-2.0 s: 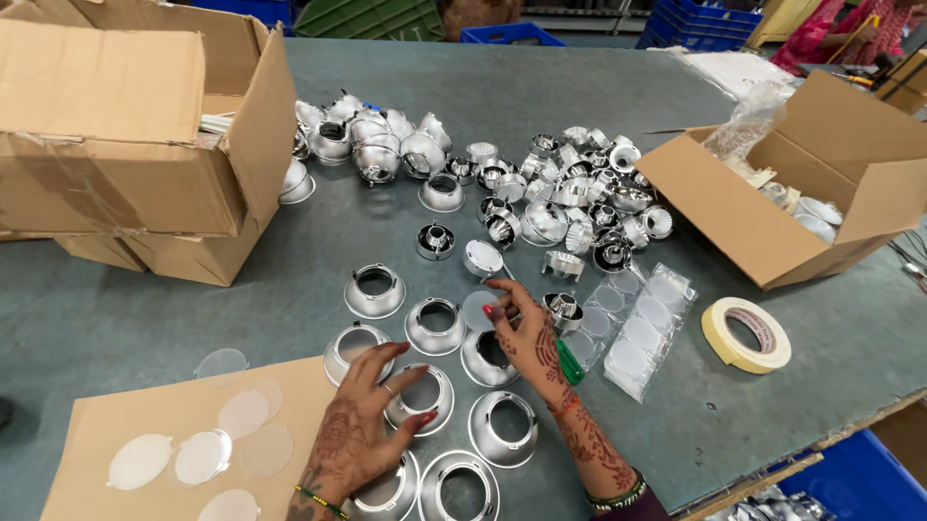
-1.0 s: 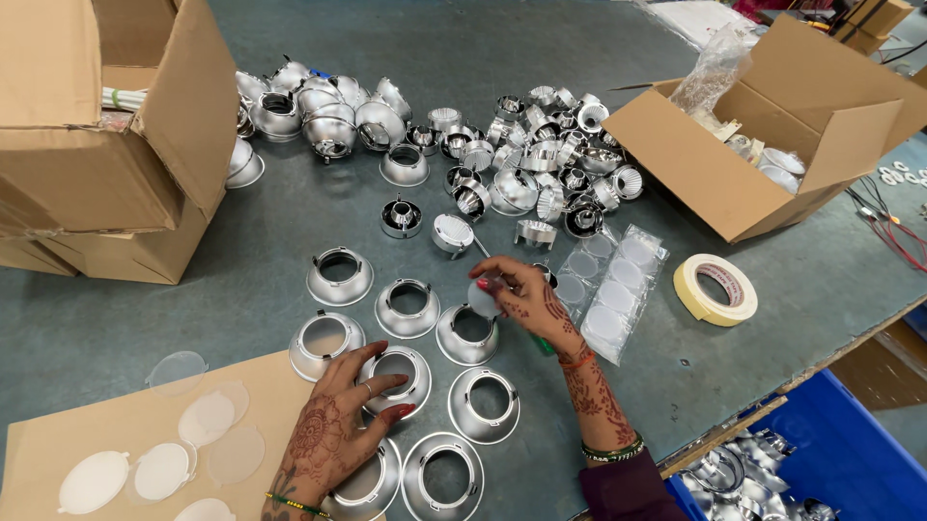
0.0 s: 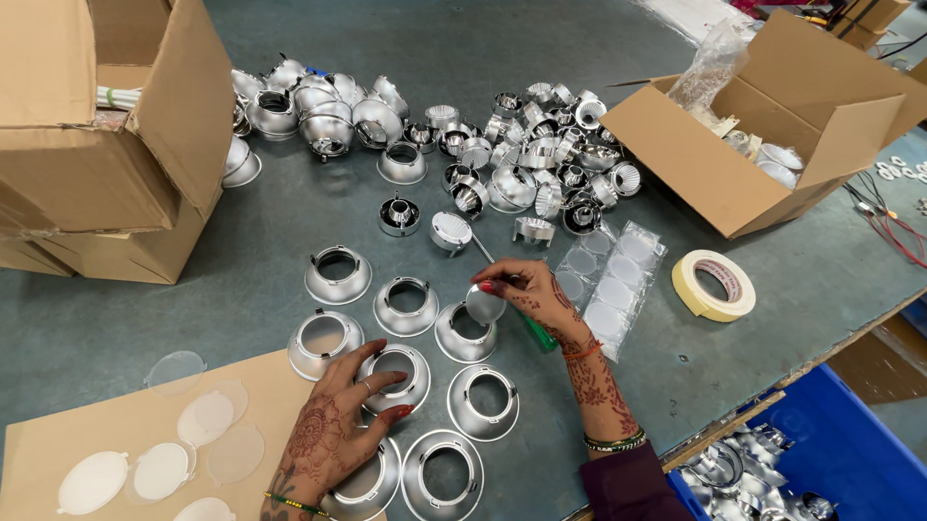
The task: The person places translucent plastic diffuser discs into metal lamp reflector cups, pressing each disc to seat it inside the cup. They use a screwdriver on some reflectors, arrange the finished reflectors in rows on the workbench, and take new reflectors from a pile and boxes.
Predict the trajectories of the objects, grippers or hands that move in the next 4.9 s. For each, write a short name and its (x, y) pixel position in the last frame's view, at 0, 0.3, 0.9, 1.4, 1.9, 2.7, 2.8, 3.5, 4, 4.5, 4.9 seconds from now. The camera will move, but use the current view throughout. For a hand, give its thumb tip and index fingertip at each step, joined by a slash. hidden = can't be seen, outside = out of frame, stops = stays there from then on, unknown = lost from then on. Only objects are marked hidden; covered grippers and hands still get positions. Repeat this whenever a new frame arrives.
translucent diffuser disc: (485, 302) (472, 321) (470, 319) (471, 320) (472, 320) (476, 326) (476, 326) (475, 328) (466, 323) stops
right hand: (484, 287)/(474, 279) (479, 310)/(461, 301) (476, 308)/(460, 300) (474, 309)/(459, 304) (471, 309)/(460, 302) (478, 336)/(454, 297) (481, 348)/(459, 290) (480, 363)/(466, 301) (472, 354)/(460, 298) (479, 349)/(468, 307) (479, 352)/(476, 322)

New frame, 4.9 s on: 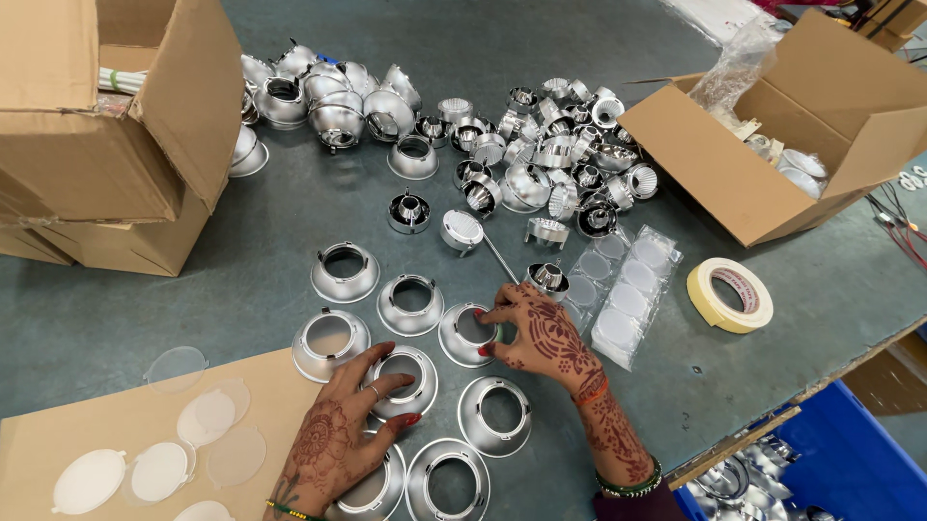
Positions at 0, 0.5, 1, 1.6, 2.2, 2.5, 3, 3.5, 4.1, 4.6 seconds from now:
translucent diffuser disc: (475, 326) (472, 305) (469, 298) stops
translucent diffuser disc: (206, 418) (206, 418) (206, 381) (207, 346) (371, 270) (422, 255) (421, 261) (417, 264) stops
silver reflector cup: (469, 334) (466, 315) stops
left hand: (406, 425)/(412, 376) (400, 408)/(407, 370) (248, 379)/(209, 372) (199, 344)/(194, 339) (339, 321)/(346, 307) (335, 316)/(340, 307) (335, 310)/(340, 302) (334, 309)/(344, 303) (331, 312)/(340, 307) (324, 317)/(334, 310)
right hand: (486, 353)/(484, 322) (487, 329)/(475, 312) (483, 310)/(470, 287) (458, 316)/(449, 291) (401, 275)/(384, 241) (436, 254)/(430, 233) (440, 252)/(443, 242) (440, 257)/(437, 255) (445, 285)/(406, 274) (457, 283)/(423, 274)

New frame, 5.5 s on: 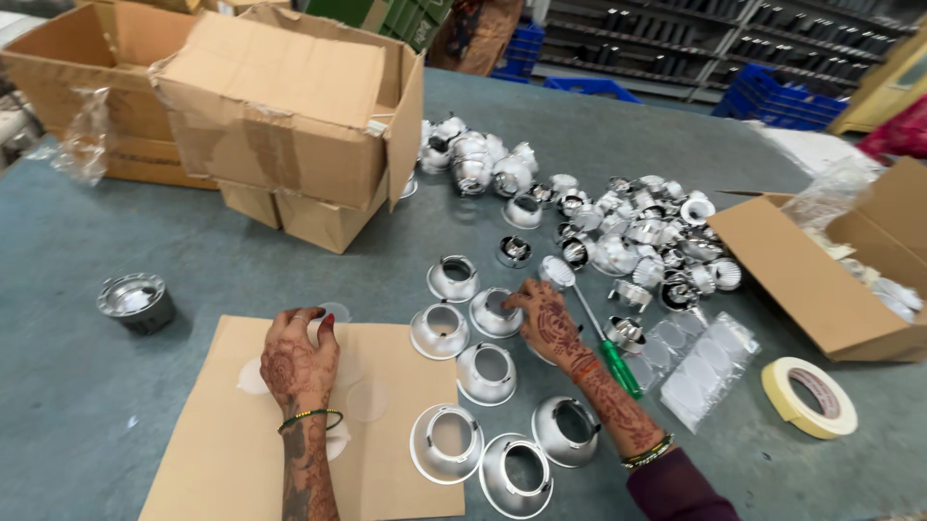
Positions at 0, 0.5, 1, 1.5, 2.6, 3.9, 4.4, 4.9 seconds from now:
translucent diffuser disc: (333, 316) (333, 316) (403, 275) (467, 239) (457, 268) stops
left hand: (324, 321)/(316, 312) (316, 318)/(306, 307) (314, 317)/(303, 305) (334, 314)/(323, 304) (341, 318)/(331, 309) (342, 325)/(333, 318) stops
right hand: (528, 322)/(507, 306) (443, 292)/(438, 276) (326, 325)/(331, 297) (492, 241)/(473, 210) (469, 264)/(454, 250) (487, 277)/(462, 268) (461, 285)/(458, 276) (603, 304)/(597, 295)

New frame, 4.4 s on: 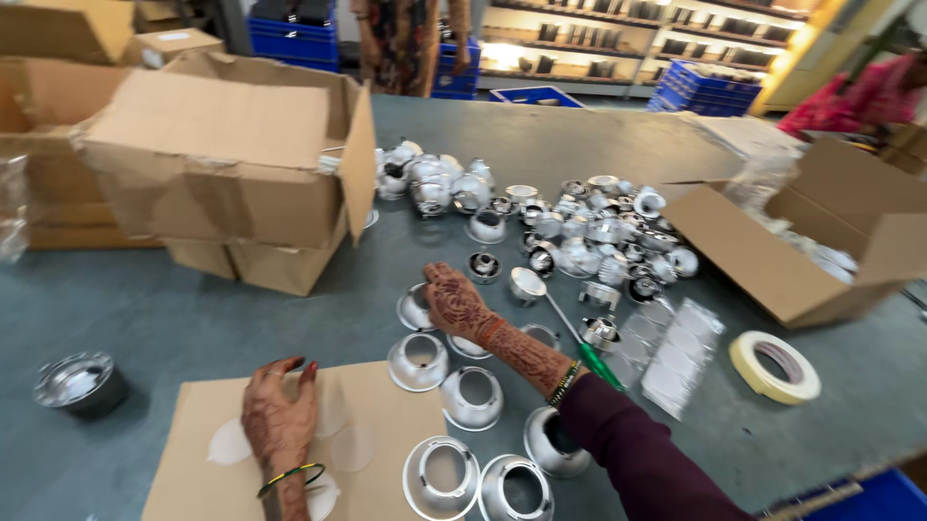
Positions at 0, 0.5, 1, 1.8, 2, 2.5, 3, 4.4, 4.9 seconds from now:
translucent diffuser disc: hidden hidden hidden hidden hidden hidden hidden (534, 368) (529, 390)
silver reflector cup: (577, 260) (577, 260) (580, 300) (588, 378) (572, 388) (521, 367) (507, 363) stops
silver reflector cup: (578, 253) (578, 253) (583, 290) (593, 365) (575, 375) (531, 345) (573, 375) (566, 394) (566, 394)
left hand: (312, 365)/(298, 359) (317, 368)/(305, 361) (326, 383)/(311, 374) (333, 386)/(320, 376) (334, 385)/(322, 375) (327, 383)/(318, 376) (278, 373)/(270, 370) (513, 387)/(508, 374) outside/(483, 468)
right hand: (432, 307)/(428, 298) (573, 305)/(566, 297) (564, 276)/(563, 257) (607, 384)/(570, 328) (586, 397)/(555, 353) (531, 384)/(516, 329) (586, 411)/(555, 375) (540, 378)/(527, 355) (536, 400)/(517, 368)

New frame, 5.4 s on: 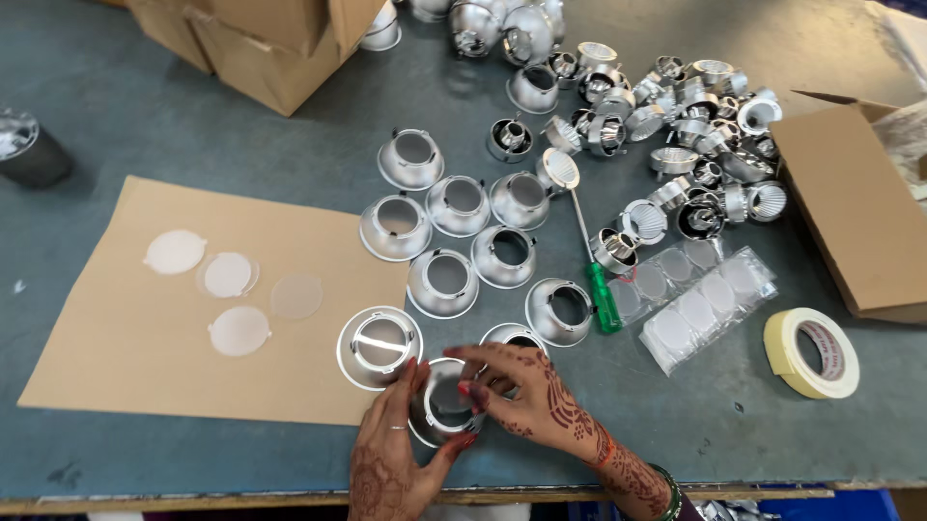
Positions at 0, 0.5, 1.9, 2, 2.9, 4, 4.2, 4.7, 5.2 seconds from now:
translucent diffuser disc: (239, 330) (239, 330) (239, 330) (239, 330) (283, 347) (527, 322) (505, 332) stops
silver reflector cup: (514, 349) (514, 349) (514, 349) (514, 349) (514, 349) (495, 338) stops
left hand: (467, 441)/(409, 359) (471, 433)/(422, 361) (470, 451)/(454, 405) (469, 450)/(454, 405) (277, 339)/(256, 319) (491, 373)/(469, 258) (485, 375)/(464, 269) (490, 377)/(468, 274) (490, 376)/(471, 277)
right hand: (467, 390)/(445, 356) (503, 409)/(465, 379) (493, 380)/(478, 362) (503, 366)/(489, 352) (514, 332)/(506, 313) (530, 327)/(519, 296) (506, 334)/(496, 308) (502, 332)/(504, 316) (499, 341)/(505, 313)

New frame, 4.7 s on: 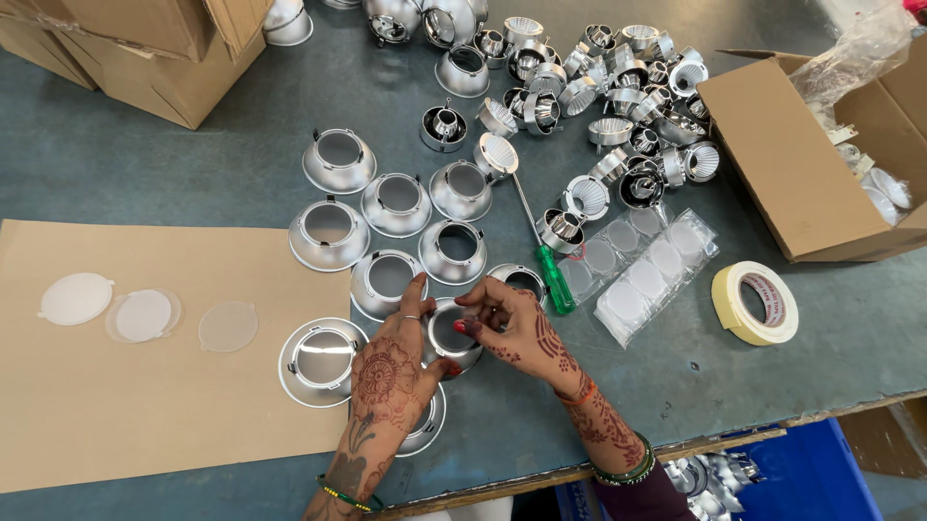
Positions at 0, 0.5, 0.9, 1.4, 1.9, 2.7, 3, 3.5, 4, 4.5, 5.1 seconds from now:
translucent diffuser disc: (227, 326) (227, 326) (227, 326) (229, 319) (462, 302) (498, 249) (482, 254) (464, 242) stops
left hand: (453, 373)/(418, 272) (454, 372)/(421, 274) (448, 364)/(421, 282) (255, 319)/(202, 304) (449, 310)/(449, 298) (460, 280)/(453, 184) (442, 283)/(445, 179) (455, 279)/(434, 185) (456, 283)/(438, 189) (456, 276)/(441, 192) (461, 264)/(447, 193)
right hand: (461, 326)/(462, 309) (458, 335)/(462, 306) (457, 330)/(462, 286) (488, 282)/(485, 258) (473, 310)/(461, 279) (508, 254)/(499, 242) (496, 263)/(489, 241) (477, 246)/(479, 217) (466, 248)/(466, 227) (463, 250)/(468, 227) (482, 278)/(469, 261)

